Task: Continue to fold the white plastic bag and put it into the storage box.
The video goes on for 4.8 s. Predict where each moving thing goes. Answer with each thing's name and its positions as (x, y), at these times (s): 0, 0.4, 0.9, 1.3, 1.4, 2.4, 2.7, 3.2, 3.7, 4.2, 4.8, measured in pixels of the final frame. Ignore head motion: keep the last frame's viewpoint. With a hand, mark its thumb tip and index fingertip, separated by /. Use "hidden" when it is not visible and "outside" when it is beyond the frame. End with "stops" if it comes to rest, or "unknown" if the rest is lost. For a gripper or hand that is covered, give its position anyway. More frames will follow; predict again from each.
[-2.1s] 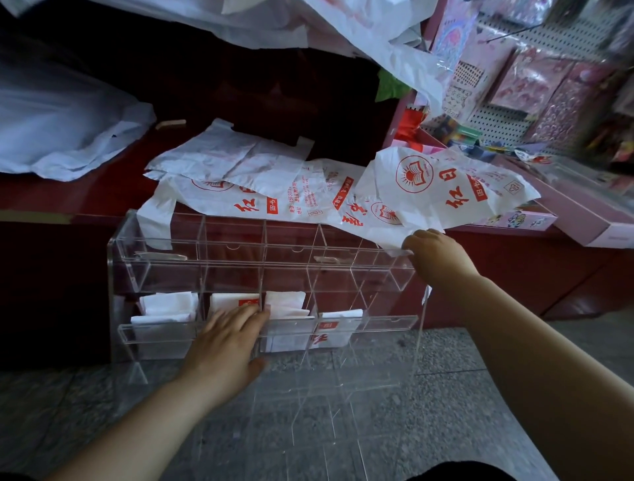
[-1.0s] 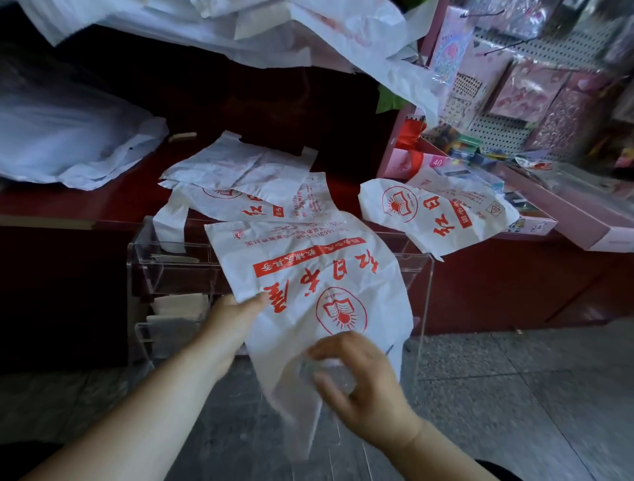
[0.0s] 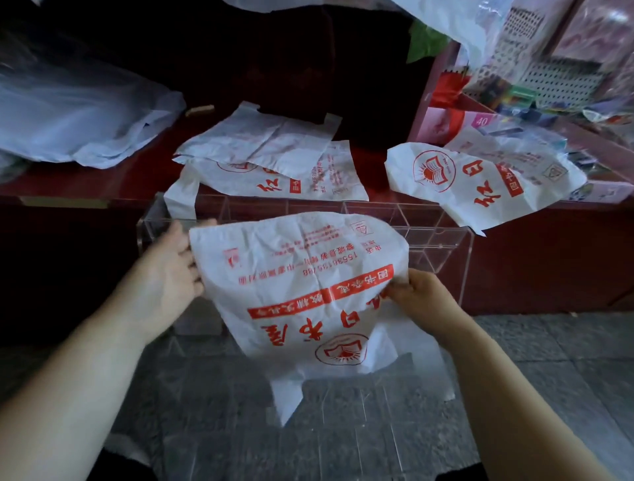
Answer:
white plastic bag with red print: (309, 296) (292, 342) (285, 326) (249, 296) (250, 299) (282, 305) (285, 306) (282, 273) (276, 307) (234, 340) (289, 348)
left hand: (192, 211)/(223, 224) (243, 319)/(246, 254) (251, 266)/(244, 270) (156, 225)/(164, 235) (160, 225)/(168, 232) (189, 252)/(201, 255) (203, 303)/(214, 287) (133, 284)/(169, 243) (191, 248)/(196, 243) (231, 298)/(236, 251) (260, 317)/(252, 317)
right hand: (384, 281)/(379, 296) (362, 312)/(367, 328) (361, 282)/(364, 267) (332, 317)/(338, 338) (324, 323)/(322, 333) (369, 294)/(363, 301) (376, 293)/(370, 292) (403, 291)/(410, 298) (396, 284)/(381, 304) (276, 354)/(275, 309) (298, 312)/(313, 254)

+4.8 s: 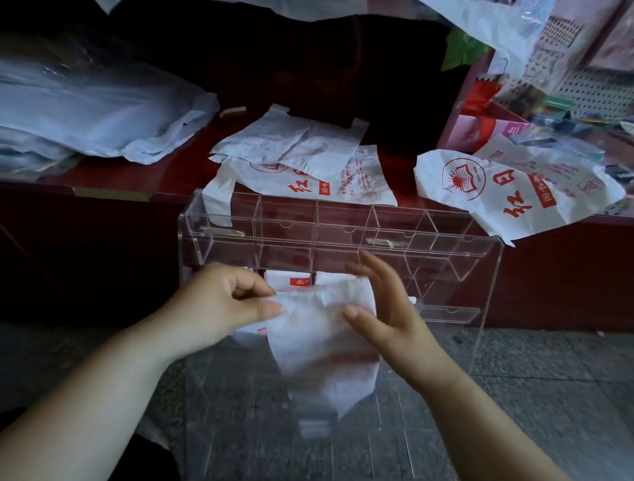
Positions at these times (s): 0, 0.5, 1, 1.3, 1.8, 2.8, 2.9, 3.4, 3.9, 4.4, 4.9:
white plastic bag with red print: (322, 342) (326, 365) (324, 374) (327, 355) (343, 343) (285, 295) (295, 288) (297, 283) (291, 334) (292, 316) (308, 292)
left hand: (295, 311)/(289, 310) (318, 317)/(304, 306) (317, 321)/(315, 327) (288, 306)/(286, 313) (310, 304)/(298, 255) (194, 208)/(208, 216) (194, 213)/(207, 227) (201, 213)/(218, 224) (311, 292)/(313, 295) (213, 214)/(240, 242) (205, 219)/(222, 232)
right hand: (332, 308)/(347, 254) (333, 319)/(338, 323) (320, 342)/(341, 346) (355, 313)/(373, 327) (358, 292)/(364, 295) (384, 322)/(393, 326) (416, 298)/(408, 299) (397, 295)/(412, 303) (307, 330)/(308, 320) (371, 326)/(390, 341) (399, 308)/(392, 319)

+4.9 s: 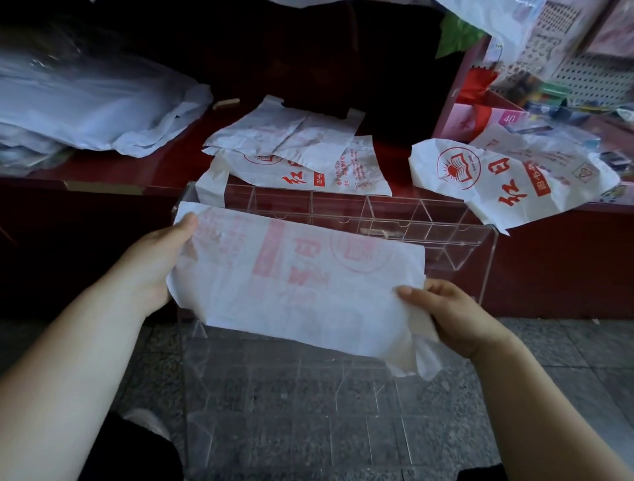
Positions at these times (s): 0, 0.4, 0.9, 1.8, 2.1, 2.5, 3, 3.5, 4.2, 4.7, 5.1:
white plastic bag with red print: (302, 283) (303, 282) (308, 286) (323, 350) (317, 349) (290, 339) (300, 327) (281, 323) (270, 271) (253, 267) (248, 254)
left hand: (199, 211)/(216, 224) (214, 225)/(222, 232) (242, 234)/(242, 250) (290, 223)/(269, 238) (290, 240)/(281, 252) (299, 239)/(294, 170) (298, 248)/(287, 264) (273, 273)/(272, 301) (242, 235)/(237, 260) (204, 226)/(213, 237) (197, 226)/(206, 230)
right hand: (392, 296)/(386, 308) (384, 280)/(383, 281) (393, 269)/(404, 263) (383, 194)/(382, 207) (373, 219)/(379, 208) (315, 248)/(319, 192) (309, 202)/(305, 205) (296, 175)/(299, 187) (332, 233)/(307, 255) (320, 277)/(313, 300) (362, 293)/(327, 285)

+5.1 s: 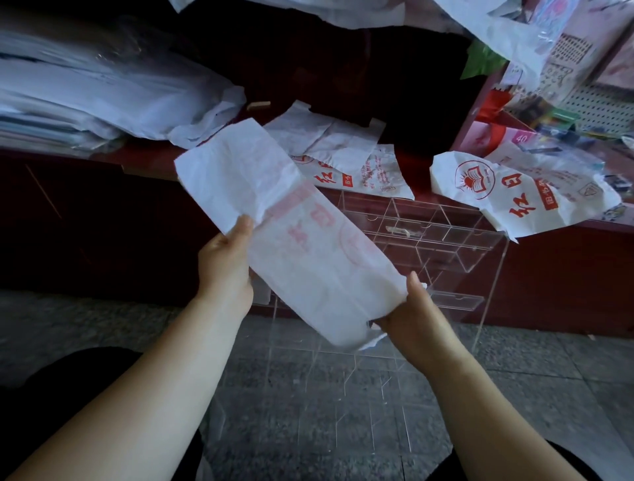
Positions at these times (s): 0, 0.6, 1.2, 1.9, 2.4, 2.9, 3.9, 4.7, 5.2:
white plastic bag with red print: (295, 238) (334, 254) (360, 279) (366, 269) (344, 278) (349, 305) (367, 328) (329, 257) (334, 244)
left hand: (250, 211)/(259, 215) (220, 188)/(272, 188) (301, 268)/(298, 264) (275, 246)/(275, 237) (267, 251)/(266, 234) (325, 253)/(351, 239) (385, 268)/(382, 268) (344, 225)/(355, 240) (336, 258)/(344, 267)
right hand: (397, 275)/(358, 271) (408, 290)/(402, 287) (438, 270)/(436, 272) (441, 290)/(442, 289) (427, 286)/(428, 289) (381, 307)/(375, 275) (352, 284)/(348, 307) (336, 316)/(340, 331) (343, 302)/(337, 313)

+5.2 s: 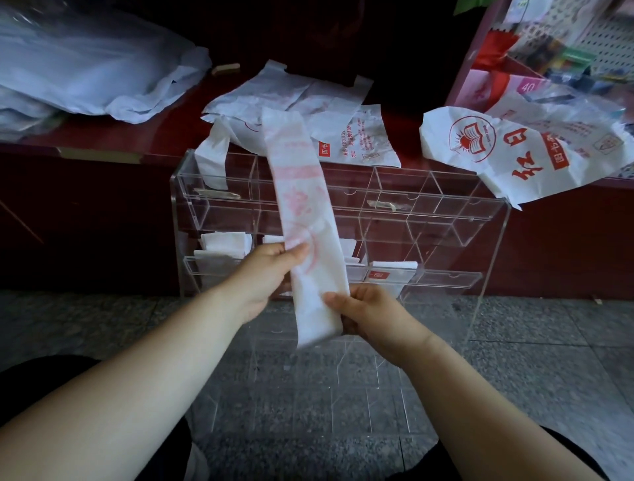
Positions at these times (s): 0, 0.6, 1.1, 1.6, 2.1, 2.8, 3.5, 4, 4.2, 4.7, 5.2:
white plastic bag with red print: (305, 226) (297, 236) (309, 227) (306, 226) (324, 254) (306, 261) (324, 237) (310, 243) (307, 250) (302, 261) (301, 275)
left hand: (309, 242)/(317, 252) (303, 239)/(308, 241) (328, 282)/(339, 273) (335, 298)/(340, 287) (338, 332)/(344, 320) (306, 265)/(312, 263) (313, 268)/(333, 263) (322, 258)/(330, 254) (317, 253)/(327, 252) (309, 241)/(319, 244) (305, 242)/(319, 246)
right hand: (318, 292)/(311, 304) (336, 319)/(345, 329) (337, 266)/(332, 280) (337, 247)/(317, 264) (323, 271)/(321, 248) (341, 291)/(324, 257) (332, 281)/(331, 289) (319, 282)/(326, 279) (321, 279)/(320, 292) (322, 276)/(333, 268) (344, 271)/(329, 257)

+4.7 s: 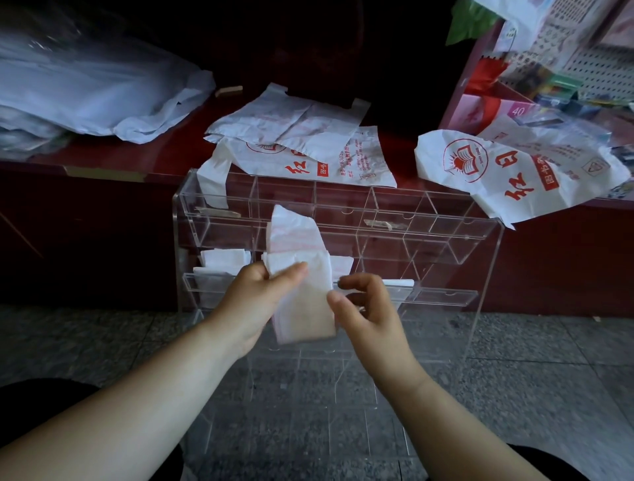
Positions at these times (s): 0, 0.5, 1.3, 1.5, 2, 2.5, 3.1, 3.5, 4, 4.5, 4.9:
white plastic bag with red print: (300, 280) (299, 294) (331, 278) (336, 278) (323, 289) (344, 280) (341, 312) (338, 293) (366, 276) (318, 267) (356, 259)
left hand: (306, 260)/(316, 263) (303, 261)/(316, 265) (307, 257)/(340, 268) (303, 259)/(340, 266) (323, 289)/(338, 298) (307, 271)/(313, 271) (326, 317)/(325, 316) (315, 294)/(316, 300) (313, 288)/(319, 283) (301, 259)/(304, 258) (336, 250)/(344, 247)
right hand: (319, 295)/(330, 286) (341, 290)/(326, 276) (330, 289)/(333, 304) (343, 286)/(359, 310) (332, 285)/(338, 278) (357, 277)/(355, 276) (358, 272)/(356, 291) (331, 297)/(321, 301) (366, 281)/(360, 283) (357, 286)/(354, 285) (379, 265)/(381, 249)

